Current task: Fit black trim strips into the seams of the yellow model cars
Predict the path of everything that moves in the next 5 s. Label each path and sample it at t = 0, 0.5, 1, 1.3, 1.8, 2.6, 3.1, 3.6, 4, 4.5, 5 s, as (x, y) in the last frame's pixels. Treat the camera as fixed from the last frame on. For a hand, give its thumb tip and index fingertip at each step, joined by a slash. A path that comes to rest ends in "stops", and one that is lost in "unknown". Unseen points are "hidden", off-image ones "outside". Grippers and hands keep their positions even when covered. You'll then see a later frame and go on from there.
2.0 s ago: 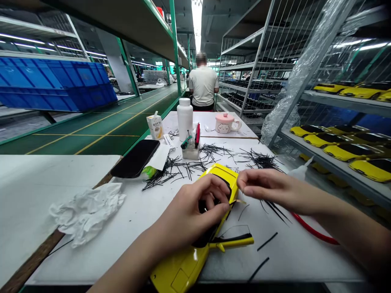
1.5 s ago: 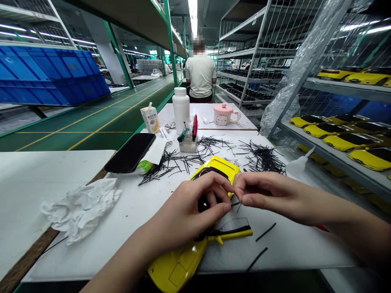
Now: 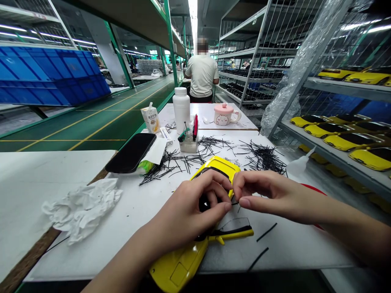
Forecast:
black trim strip: (236, 203) (233, 204) (232, 204) (233, 203) (242, 203) (236, 195) (247, 183) hidden hidden hidden hidden
left hand: (230, 204)/(232, 195) (235, 208)/(229, 196) (232, 208)/(217, 202) (225, 206)/(210, 203) (229, 205)/(229, 197) (224, 203)/(228, 182) (223, 200)/(229, 176) (222, 182)/(226, 167) (206, 145)/(220, 171) (206, 156)/(220, 174) (214, 192)/(231, 184)
right hand: (235, 204)/(237, 206) (237, 205)/(237, 210) (240, 204)/(236, 209) (244, 202)/(241, 209) (252, 200)/(258, 207) (242, 194)/(239, 199) (236, 203)/(236, 209) (238, 218)/(229, 225) (231, 220)/(220, 227) (233, 221)/(219, 226) (228, 223)/(220, 229)

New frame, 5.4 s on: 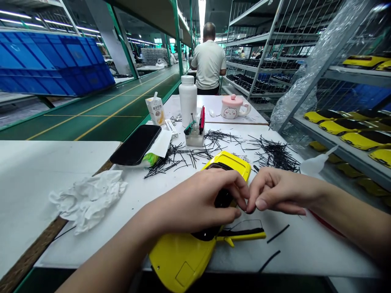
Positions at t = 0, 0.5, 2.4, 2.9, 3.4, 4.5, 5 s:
red-handled scissors: (318, 218) (318, 218) hidden hidden (344, 205) (313, 195) (313, 195)
white glue squeeze bottle: (314, 165) (314, 165) (314, 165) (314, 165) (314, 165) (268, 165) (258, 188)
black trim strip: (246, 208) (249, 203) (236, 189) (238, 189) hidden hidden hidden
left hand: (238, 215)/(248, 205) (245, 208)/(240, 201) (237, 191)/(220, 188) (237, 192)/(220, 187) (236, 193)/(219, 188) (231, 184)/(214, 181) (233, 183)/(219, 184)
right hand: (255, 212)/(247, 217) (253, 202)/(243, 208) unknown

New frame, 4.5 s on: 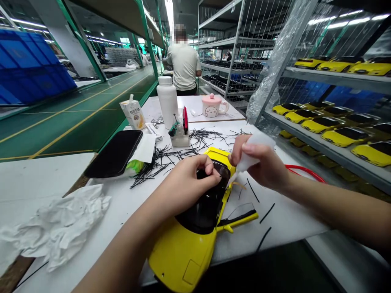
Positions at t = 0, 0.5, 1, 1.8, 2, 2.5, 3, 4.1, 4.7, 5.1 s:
yellow model car: (195, 216) (198, 215) (199, 216) (198, 214) (205, 205) (205, 205) (200, 210) (195, 214) (197, 216) (199, 213)
white glue squeeze bottle: (252, 153) (246, 175) (246, 176) (335, 108) (304, 119) (288, 152) stops
black tweezers: (255, 172) (255, 172) (255, 172) (255, 172) (255, 172) (255, 172) (253, 166) (282, 165) (261, 177) (253, 179)
left hand: (222, 176)/(206, 177) (223, 175)/(212, 178) (225, 177)/(212, 180) (225, 175)/(209, 178) (219, 177)/(213, 183) (229, 184)/(221, 192) (230, 187)/(222, 192) (231, 187)/(221, 192) (219, 167)/(205, 169) (216, 167)/(208, 162)
right hand: (240, 148)/(241, 163) (224, 183)/(234, 191) (224, 184)/(238, 193) (304, 103)/(284, 124) (289, 126)/(283, 113) (297, 143)/(307, 136) (264, 178)/(256, 169) (266, 175)/(263, 168) (249, 195)/(246, 192) (240, 196)/(236, 193)

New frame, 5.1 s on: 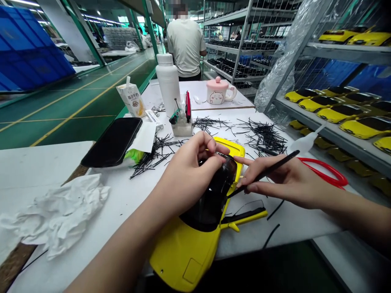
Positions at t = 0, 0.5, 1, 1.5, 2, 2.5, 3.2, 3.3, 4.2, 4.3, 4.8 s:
yellow model car: (200, 210) (203, 210) (202, 210) (202, 210) (203, 209) (203, 210) (199, 211) (198, 212) (209, 194) (206, 200) (201, 213)
thin applicator stick: hidden hidden hidden hidden hidden hidden hidden hidden (211, 74) (230, 90) (246, 174)
left hand: (221, 159)/(213, 154) (224, 160)/(217, 153) (223, 161)/(216, 154) (216, 161)/(214, 157) (215, 163)/(215, 159) (217, 166)/(218, 165) (213, 168)/(219, 169) (218, 171)/(223, 171) (229, 185)/(228, 173) (225, 174)/(225, 169) (223, 167)/(225, 164)
right hand: (247, 191)/(243, 189) (247, 190)/(239, 188) (248, 189)/(242, 184) (248, 190)/(239, 186) (241, 189)/(236, 191) (249, 181)/(246, 180) unknown

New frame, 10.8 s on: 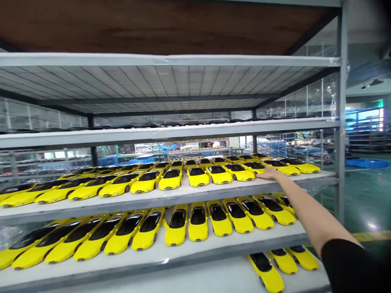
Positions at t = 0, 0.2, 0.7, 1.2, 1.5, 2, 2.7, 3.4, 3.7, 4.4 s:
yellow model car: hidden (264, 169) (246, 216) hidden hidden hidden hidden hidden hidden hidden

